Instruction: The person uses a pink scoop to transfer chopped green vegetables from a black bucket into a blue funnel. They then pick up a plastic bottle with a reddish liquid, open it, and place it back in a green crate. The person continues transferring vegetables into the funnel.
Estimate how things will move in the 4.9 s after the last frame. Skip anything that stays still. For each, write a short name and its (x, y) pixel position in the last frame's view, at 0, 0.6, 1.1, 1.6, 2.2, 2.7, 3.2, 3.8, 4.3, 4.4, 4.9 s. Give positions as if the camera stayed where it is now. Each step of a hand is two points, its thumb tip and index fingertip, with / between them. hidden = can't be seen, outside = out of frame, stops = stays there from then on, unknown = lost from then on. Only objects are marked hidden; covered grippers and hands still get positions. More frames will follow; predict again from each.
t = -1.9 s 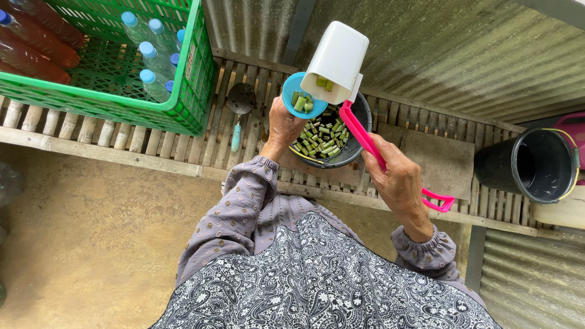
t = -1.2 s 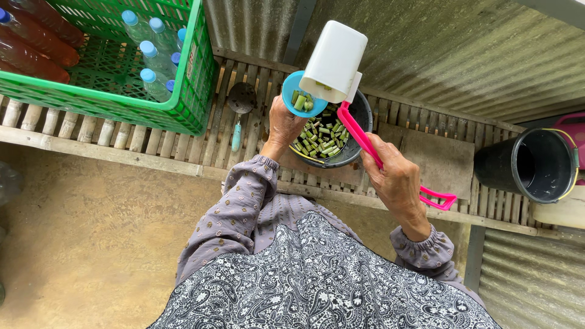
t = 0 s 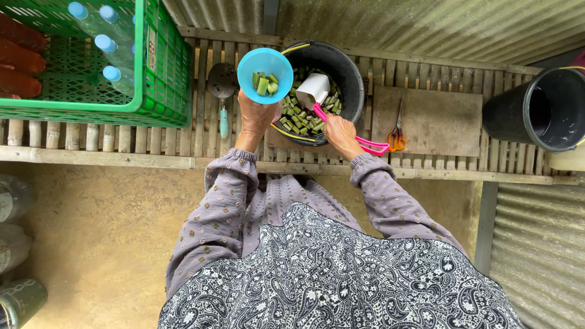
white scoop with pink handle: (314, 93) (337, 76) (314, 44) (298, 44) stops
blue plastic funnel: (265, 75) (276, 71) (280, 70) (281, 73) stops
left hand: (280, 85)/(271, 81) (287, 82)/(279, 79) (293, 82)/(281, 79) (295, 83)/(281, 79) (295, 81)/(284, 81) stops
right hand: (325, 120)/(330, 122) (364, 120)/(360, 114) (362, 125)/(359, 105) (344, 128)/(348, 102) (345, 130)/(348, 105) stops

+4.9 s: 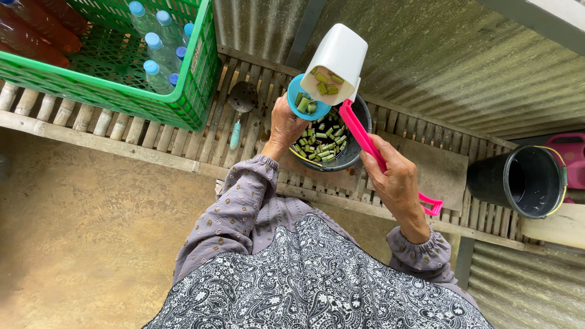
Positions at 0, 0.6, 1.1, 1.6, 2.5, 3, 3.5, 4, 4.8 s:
white scoop with pink handle: (337, 76) (339, 78) (339, 79) (339, 79) (341, 78) (341, 79) (344, 82) (329, 123) (336, 122)
blue plastic funnel: (307, 99) (307, 98) (307, 99) (306, 99) (306, 99) (307, 98) (305, 97) (291, 99) (299, 98)
right hand: (363, 155)/(369, 135) (364, 156)/(370, 136) (364, 157)/(369, 137) (363, 158)/(369, 138) (364, 157)/(370, 137) (363, 156)/(369, 136) (370, 156)/(371, 140) (340, 148)/(342, 146) (357, 157)/(353, 153)

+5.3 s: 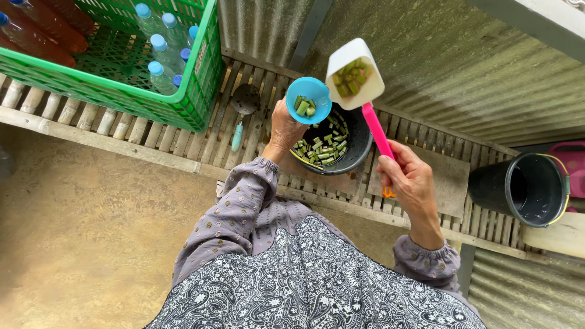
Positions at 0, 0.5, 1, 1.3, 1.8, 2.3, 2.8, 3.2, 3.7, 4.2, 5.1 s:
white scoop with pink handle: (357, 84) (336, 78) stops
right hand: (384, 159)/(383, 142) (360, 154)/(368, 135) (360, 156)/(366, 137) (361, 156)/(367, 138) (359, 157)/(368, 136) (361, 156)/(368, 140) (362, 157)/(369, 140) (361, 159)/(368, 143) stops

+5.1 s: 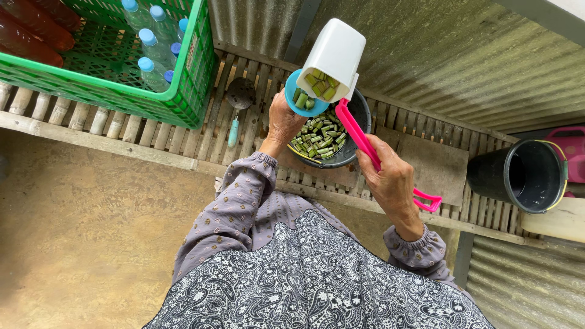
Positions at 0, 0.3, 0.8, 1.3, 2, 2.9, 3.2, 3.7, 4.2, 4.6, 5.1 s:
white scoop with pink handle: (334, 73) (334, 74) (342, 77) (338, 111) (330, 119) (345, 81) (343, 78) (344, 79) stops
right hand: (359, 152)/(365, 137) (359, 154)/(366, 137) (365, 155)/(371, 139) (348, 141)/(350, 139) (340, 144)/(337, 143) (370, 160)/(374, 141) (365, 158)/(372, 138) (366, 160)/(373, 141) (364, 162)/(372, 142) stops

